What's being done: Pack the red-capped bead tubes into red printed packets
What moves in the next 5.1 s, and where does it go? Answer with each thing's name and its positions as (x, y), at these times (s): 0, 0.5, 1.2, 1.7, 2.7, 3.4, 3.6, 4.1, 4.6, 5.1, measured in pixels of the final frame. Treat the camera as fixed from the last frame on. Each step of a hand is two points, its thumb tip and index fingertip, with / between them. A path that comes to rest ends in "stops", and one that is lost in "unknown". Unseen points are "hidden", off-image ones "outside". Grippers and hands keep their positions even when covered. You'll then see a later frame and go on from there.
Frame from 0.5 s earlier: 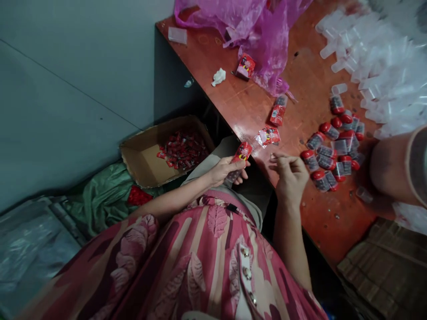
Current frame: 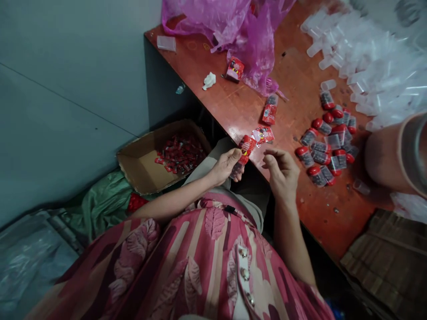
red-capped bead tube: (240, 165) (239, 171) (239, 173) (240, 161) (256, 168) (255, 167) (256, 166) (253, 167) (252, 166) (252, 172)
red printed packet: (246, 148) (251, 159) (252, 161) (243, 141) (255, 149) (252, 150) (254, 150) (248, 151) (251, 150) (250, 155)
left hand: (241, 149)/(243, 160) (246, 156)/(244, 167) (248, 157)/(245, 168) (241, 142)/(246, 151) (262, 160)/(257, 162) (260, 160)/(255, 164) (260, 161)/(255, 164) (260, 160)/(257, 163) (256, 160)/(253, 161) (262, 166)/(259, 165)
right hand: (266, 157)/(265, 153) (262, 158)/(264, 156) (260, 157)/(265, 159) (252, 164)/(258, 158) (257, 173)/(257, 171) (255, 174)/(258, 172) (258, 171)/(260, 171) (254, 173)/(255, 172) (253, 176)/(256, 168) (251, 179)/(255, 173)

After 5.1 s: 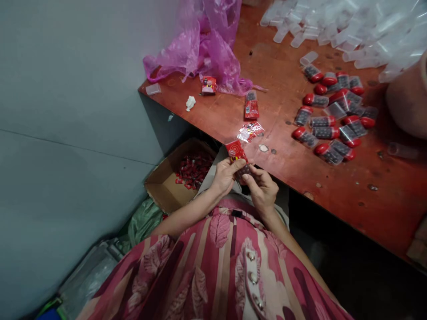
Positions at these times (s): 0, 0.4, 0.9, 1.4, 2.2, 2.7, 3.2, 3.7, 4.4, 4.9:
red-capped bead tube: (305, 137) (305, 137) (305, 137) (305, 137) (306, 135) (264, 165) (266, 158) (266, 156) (263, 157) (259, 156)
red printed packet: hidden hidden hidden (254, 128) (257, 151) (249, 144) (256, 148) (258, 144) stops
left hand: (246, 161)/(248, 161) (247, 167)/(250, 169) (230, 150)/(229, 142) (250, 133)/(251, 130) (260, 151)/(256, 156) (251, 138)/(249, 145) (260, 142)/(255, 146) (264, 146)/(260, 148) (254, 141)/(253, 145) (261, 145)/(258, 148)
right hand: (245, 176)/(248, 169) (242, 171)/(252, 171) (252, 164)/(254, 165) (260, 155)/(261, 158) (296, 139)/(300, 134) (273, 163)/(266, 162) (273, 159)/(267, 156) (271, 160)/(269, 153) (269, 159)/(266, 157) (263, 161)/(263, 157)

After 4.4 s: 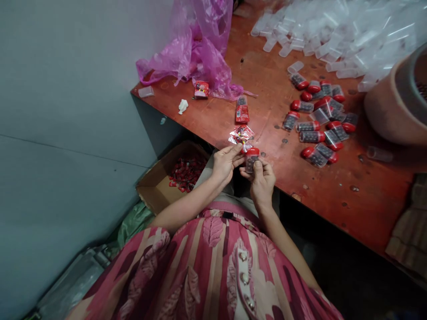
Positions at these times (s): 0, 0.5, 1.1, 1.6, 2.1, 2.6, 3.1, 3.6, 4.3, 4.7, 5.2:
red-capped bead tube: (252, 160) (249, 159) (249, 156) (244, 158) (235, 164) (225, 163) (221, 167) (191, 160) hidden hidden hidden
red printed packet: (244, 145) (244, 147) (242, 142) (237, 142) (230, 151) (220, 155) (218, 160) (191, 157) hidden hidden hidden
red printed packet: hidden hidden hidden hidden hidden hidden hidden hidden (244, 133) (254, 143) (255, 157)
left hand: (243, 144)/(242, 148) (249, 148)/(247, 150) (251, 152)/(250, 156) (246, 151)/(244, 156) (238, 154)/(237, 160) (230, 163)/(231, 165) (223, 163)/(227, 164) (194, 159)/(198, 162) (240, 136)/(242, 132) (248, 143)/(249, 141) (258, 157)/(252, 162)
right hand: (257, 161)/(255, 160) (252, 163)/(252, 160) (253, 164)/(255, 161) (250, 167)/(251, 159) (241, 170)/(245, 165) (230, 167)/(237, 165) (226, 173)/(231, 169) (222, 174)/(227, 165) (248, 158)/(247, 158) (255, 140)/(259, 132) (313, 157)/(315, 154)

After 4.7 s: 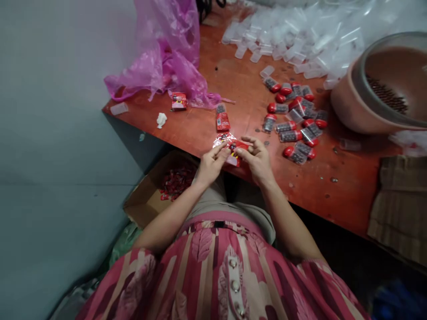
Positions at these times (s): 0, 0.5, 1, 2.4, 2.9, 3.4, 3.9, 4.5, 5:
red-capped bead tube: (295, 156) (296, 153) (261, 169) (247, 166) (248, 168) (249, 167) (252, 169) (249, 165) (245, 168)
red printed packet: (237, 151) (240, 164) (232, 162) (233, 158) (237, 157) (238, 154) (241, 151) (242, 152) (236, 155)
left hand: (230, 153)/(232, 149) (242, 164)/(238, 169) (230, 153)/(229, 158) (236, 155)/(235, 157) (238, 155)/(238, 156) (243, 160)/(241, 160) (249, 162)/(247, 161) (252, 162)/(247, 164) (250, 163)/(250, 162)
right hand: (237, 149)/(240, 139) (294, 156)/(295, 153) (269, 172)/(266, 166) (247, 179)/(246, 177) (246, 181)/(250, 173) (249, 176)/(256, 166) (251, 174)/(257, 167) (248, 175)/(255, 168) (245, 177)/(251, 171)

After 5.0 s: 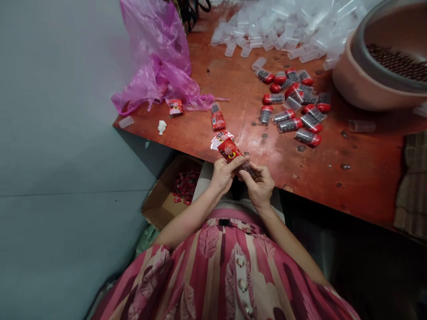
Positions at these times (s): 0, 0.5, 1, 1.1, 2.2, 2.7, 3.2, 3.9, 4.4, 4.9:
red-capped bead tube: (241, 163) (240, 164) (223, 165) (216, 166) hidden hidden hidden hidden hidden hidden
red printed packet: (230, 151) (233, 156) (218, 159) (212, 160) hidden hidden hidden hidden hidden hidden
red-capped bead tube: (308, 137) (308, 137) (308, 137) (308, 137) (308, 137) (308, 137) (312, 134) (252, 170) (251, 170) (253, 160)
red printed packet: hidden hidden hidden hidden (223, 137) (241, 154) (238, 157) (234, 155) stops
left hand: (243, 157)/(245, 156) (247, 163)/(247, 161) (228, 168)/(229, 168) (220, 168)/(223, 168) (220, 141)/(222, 137) (242, 158)/(239, 166) (243, 156)/(240, 161) (230, 147)/(232, 151) (234, 149)/(235, 152) (238, 150)/(237, 152)
right hand: (241, 172)/(248, 166) (241, 172)/(248, 165) (227, 172)/(233, 168) (220, 173)/(227, 168) (230, 156)/(232, 154) (243, 155)/(244, 146) (304, 128)/(311, 133) (246, 177)/(249, 167) (247, 174)/(250, 165) (250, 165)/(254, 159)

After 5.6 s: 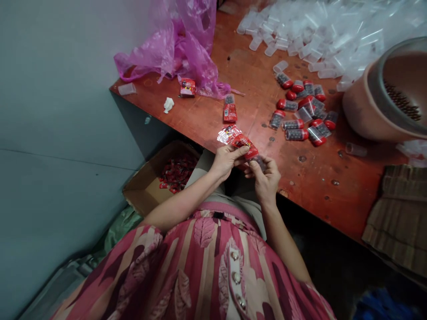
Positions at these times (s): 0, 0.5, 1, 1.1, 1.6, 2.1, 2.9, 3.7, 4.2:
red-capped bead tube: (258, 159) (256, 161) (253, 160) (254, 159) (258, 163) (243, 162) (238, 161) (241, 163) (230, 162)
red printed packet: (244, 147) (244, 146) (244, 147) (244, 146) (249, 147) (239, 143) (230, 143) (240, 154) (227, 155)
left hand: (251, 147)/(248, 150) (252, 150)/(248, 150) (254, 154)/(254, 152) (256, 156)/(257, 152) (260, 158)/(255, 165) (250, 152)/(249, 155) (243, 151)/(246, 152) (244, 161)/(243, 167) (232, 163)/(233, 167)
right hand: (252, 161)/(257, 157) (251, 163)/(257, 158) (247, 165)/(249, 164) (247, 166)/(247, 167) (251, 165)/(260, 159) (247, 169)/(248, 164) (241, 172)/(245, 167) (245, 170)/(248, 166) (233, 168)/(240, 167)

